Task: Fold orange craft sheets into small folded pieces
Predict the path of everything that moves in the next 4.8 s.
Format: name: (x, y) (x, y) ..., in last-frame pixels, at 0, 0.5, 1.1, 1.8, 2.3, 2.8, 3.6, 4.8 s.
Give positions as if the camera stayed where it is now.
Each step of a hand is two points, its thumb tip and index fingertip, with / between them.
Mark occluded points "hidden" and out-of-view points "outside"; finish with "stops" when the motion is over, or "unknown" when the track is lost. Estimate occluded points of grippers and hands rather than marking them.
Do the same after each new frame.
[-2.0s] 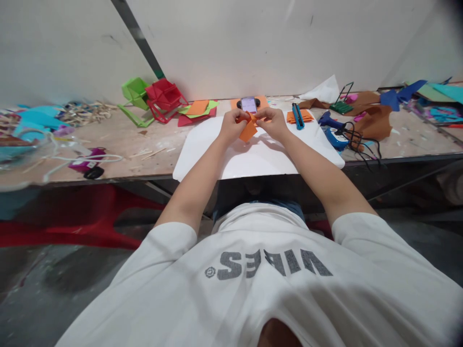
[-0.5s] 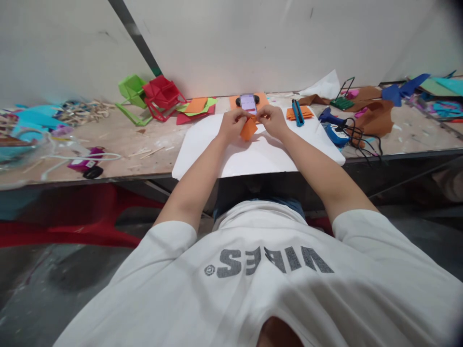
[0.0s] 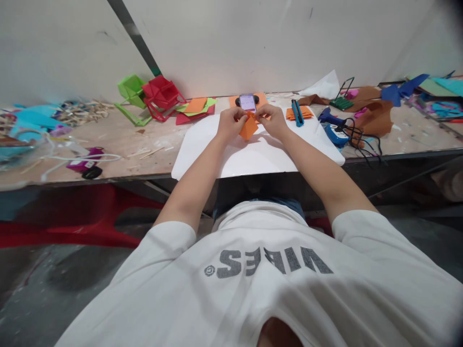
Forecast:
folded orange sheet: (249, 126) (248, 127) (248, 127) (246, 124) (251, 124) (254, 109) (255, 112) (247, 113)

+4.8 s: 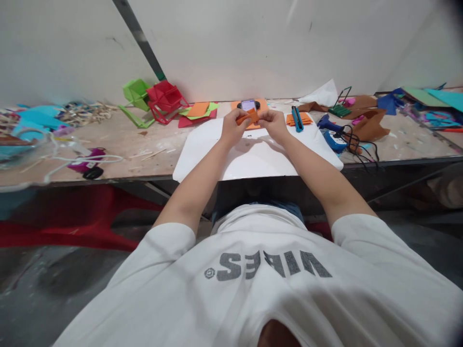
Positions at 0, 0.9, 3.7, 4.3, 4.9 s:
left hand: (253, 117)/(245, 120) (254, 119)/(245, 116) (242, 112)/(237, 119) (239, 111)/(238, 116) (250, 109)/(250, 114)

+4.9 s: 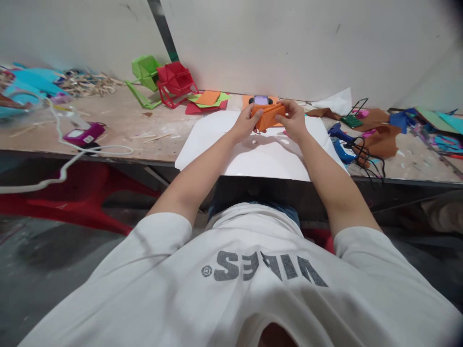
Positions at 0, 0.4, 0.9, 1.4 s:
left hand: (265, 106)/(263, 111) (262, 107)/(261, 107) (264, 111)/(260, 106) (263, 110)/(258, 103)

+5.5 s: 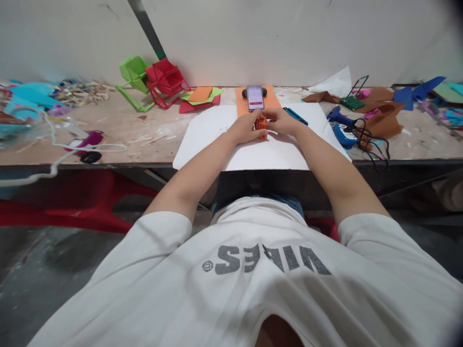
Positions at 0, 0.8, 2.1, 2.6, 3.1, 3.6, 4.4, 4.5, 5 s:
stack of folded orange pieces: (261, 125) (264, 116) (263, 118) (289, 101) (299, 109) (299, 102) (294, 110) (294, 110) (292, 105)
left hand: (265, 133)/(264, 120) (264, 110)/(255, 117) (261, 103)/(246, 120) (252, 94)/(251, 115) (248, 106)/(245, 117) (246, 111)/(241, 119) (265, 117)/(262, 124) (276, 121)/(273, 126) (279, 110)/(283, 103)
right hand: (262, 128)/(258, 118) (258, 116)/(263, 113) (266, 112)/(264, 118) (297, 94)/(292, 99) (308, 107)/(305, 109) (312, 91)/(305, 95) (297, 114)/(297, 111) (297, 115)/(298, 107) (294, 113)/(294, 103)

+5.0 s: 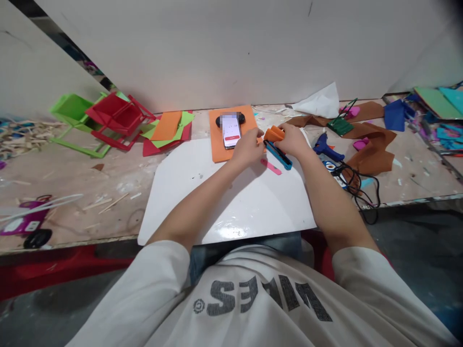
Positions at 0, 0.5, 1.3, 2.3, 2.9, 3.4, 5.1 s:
stack of folded orange pieces: (273, 135) (232, 153) (234, 156) (225, 157) (235, 171) (242, 172) (279, 141)
blue utility knife: (279, 155) (279, 155) (279, 155) (279, 155) (279, 155) (279, 155) (290, 145)
left hand: (259, 144)/(263, 136) (242, 152)/(238, 150) (237, 153)/(239, 154) (234, 150)/(235, 144) (237, 155)/(253, 157) unknown
right hand: (277, 143)/(276, 130) (236, 161)/(230, 150) (237, 162)/(236, 149) (232, 161)/(237, 158) (236, 190)/(234, 176) (248, 181)/(231, 169) (284, 140)/(288, 136)

